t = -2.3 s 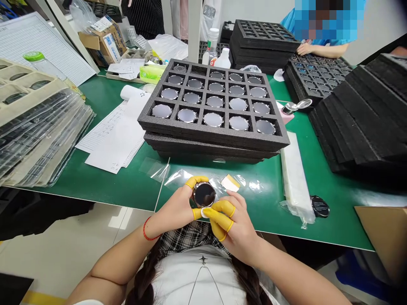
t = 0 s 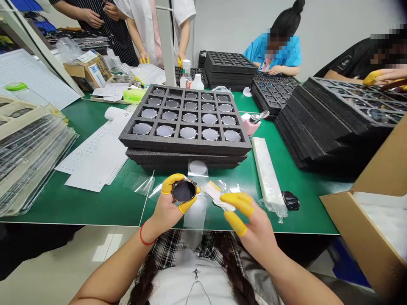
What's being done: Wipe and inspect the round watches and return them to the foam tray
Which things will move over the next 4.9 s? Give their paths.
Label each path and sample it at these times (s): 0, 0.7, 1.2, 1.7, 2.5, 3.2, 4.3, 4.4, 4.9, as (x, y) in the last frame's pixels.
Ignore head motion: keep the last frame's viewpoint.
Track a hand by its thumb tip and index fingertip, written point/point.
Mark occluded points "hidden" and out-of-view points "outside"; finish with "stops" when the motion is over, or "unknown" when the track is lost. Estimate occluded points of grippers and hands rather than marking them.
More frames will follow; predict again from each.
round black-faced watch: (184, 191) (175, 189) (175, 191) (180, 196) (188, 208) stops
clear strip of protective films: (196, 206) (191, 208) (190, 213) (188, 222) (192, 232) stops
round clear protective film: hidden hidden hidden (197, 205) (188, 207) stops
left hand: (195, 198)/(182, 179) (186, 200)/(181, 181) (189, 200)/(181, 182) (190, 208)/(185, 186) (197, 219)/(194, 194) stops
right hand: (222, 213)/(218, 201) (204, 202)/(196, 197) (200, 204)/(195, 206) (205, 201)/(208, 206) (193, 200)/(198, 208) (190, 201)/(197, 207) stops

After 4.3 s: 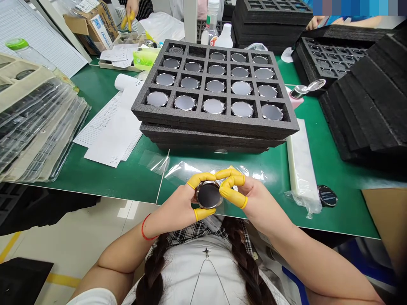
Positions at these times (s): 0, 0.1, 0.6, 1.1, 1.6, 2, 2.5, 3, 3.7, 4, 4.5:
clear strip of protective films: (213, 222) (213, 222) (212, 222) (212, 222) (212, 223) (212, 223) (212, 224) (211, 226) (209, 233) (212, 237) (208, 234)
left hand: (217, 208)/(216, 180) (218, 209)/(216, 181) (217, 209)/(216, 180) (218, 208)/(216, 179) (218, 209)/(216, 180) (215, 210)/(215, 181) (215, 211)/(215, 181) (217, 210)/(214, 182) (221, 215)/(216, 182) stops
right hand: (217, 189)/(223, 196) (217, 191)/(222, 196) (216, 191)/(221, 195) (219, 188)/(223, 195) (218, 189)/(221, 196) (217, 190)/(222, 196) (215, 190)/(223, 198) (208, 199)/(209, 180) (213, 192)/(209, 196) (211, 194)/(205, 193) (215, 180)/(212, 196)

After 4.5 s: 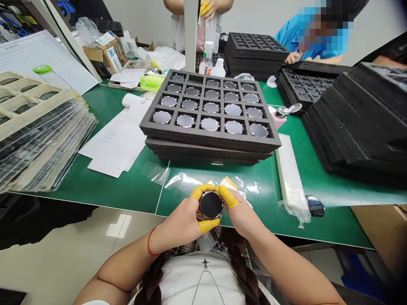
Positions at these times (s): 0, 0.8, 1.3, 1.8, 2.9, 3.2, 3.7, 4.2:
round black-faced watch: (211, 205) (197, 69) (194, 81) hidden (197, 82) stops
round black-faced watch: (178, 78) (178, 78) (178, 78) hidden (210, 212) (209, 216) (197, 213) (212, 210)
white wiping cloth: (244, 199) (244, 199) (244, 199) (244, 199) (244, 199) (244, 199) (233, 198) (218, 195)
clear strip of protective films: (207, 241) (188, 196) (188, 191) (177, 194) hidden hidden (215, 225) (214, 237)
left hand: (220, 223)/(219, 194) (183, 201)/(188, 182) (181, 189)/(183, 182) (175, 182)/(185, 173) (223, 226)/(225, 205) (225, 234)/(230, 223) (208, 230)/(205, 197) (221, 223)/(218, 196)
right hand: (212, 189)/(210, 204) (193, 61)/(198, 58) (191, 80)/(193, 75) (177, 76)/(181, 72) (213, 212)/(197, 204) (209, 225)/(195, 223) (232, 204)/(224, 197) (229, 202)/(219, 200)

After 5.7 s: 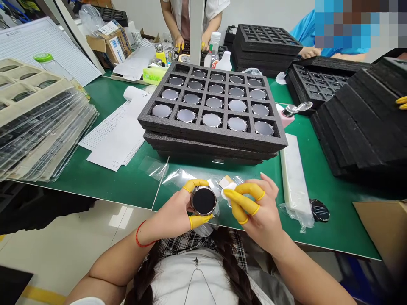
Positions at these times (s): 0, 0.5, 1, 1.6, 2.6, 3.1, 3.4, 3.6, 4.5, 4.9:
round black-faced watch: (203, 201) (203, 197) (197, 188) (187, 182) (192, 184) (203, 201) (205, 206) (205, 208) stops
white wiping cloth: (228, 193) (217, 199) (236, 205) (223, 186) (223, 186) (223, 186) hidden hidden hidden hidden
clear strip of protective films: (203, 230) (201, 228) (207, 207) (205, 211) (203, 211) hidden hidden hidden hidden hidden
round clear protective film: hidden hidden hidden hidden hidden (212, 207) (207, 208) (206, 209) stops
left hand: (213, 216)/(209, 188) (211, 211)/(206, 184) (208, 201)/(198, 176) (201, 195)/(185, 168) (205, 193)/(194, 173) (212, 216)/(210, 188) (215, 219)/(215, 192) (214, 222)/(215, 194) (214, 226)/(214, 198) (213, 226)/(213, 197)
right hand: (233, 197)/(225, 195) (223, 205)/(212, 206) (241, 207)/(233, 203) (208, 204)/(206, 184) (219, 206)/(212, 210) (221, 200)/(222, 206) (218, 204)/(218, 210) (216, 204)/(220, 213) stops

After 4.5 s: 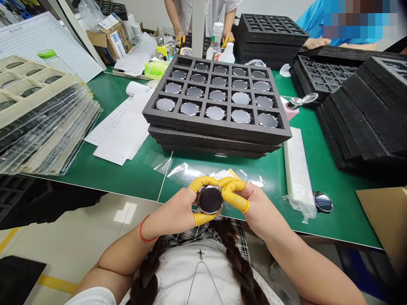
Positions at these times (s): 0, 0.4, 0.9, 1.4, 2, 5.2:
round black-faced watch: (211, 200) (210, 200) (210, 198) (215, 201) (216, 190) hidden
black foam tray of watches: (218, 96) (218, 96) (218, 96) (218, 96) (218, 96) (231, 77)
left hand: (219, 214)/(219, 188) (218, 214)/(218, 188) (217, 212)/(217, 187) (222, 215)/(224, 189) (225, 209)/(225, 179) (180, 112)/(190, 103)
right hand: (220, 195)/(224, 200) (220, 195)/(225, 200) (223, 191)/(223, 192) (209, 203)/(205, 198) (219, 179)/(212, 193) (276, 83)/(262, 81)

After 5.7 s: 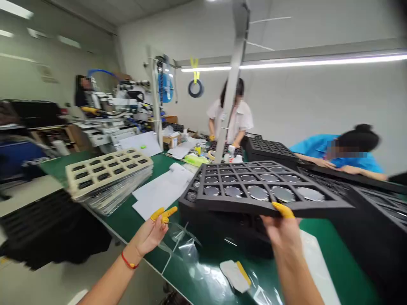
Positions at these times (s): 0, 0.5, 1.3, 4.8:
black foam tray of watches: (254, 182) (233, 170) (181, 144) (206, 199)
left hand: (162, 213)/(174, 208) (119, 239)/(134, 230) (98, 256)/(109, 248) (142, 203)/(150, 200)
right hand: (269, 197)/(270, 192) (247, 179)/(257, 165) (187, 140)/(188, 142) (254, 211)/(252, 207)

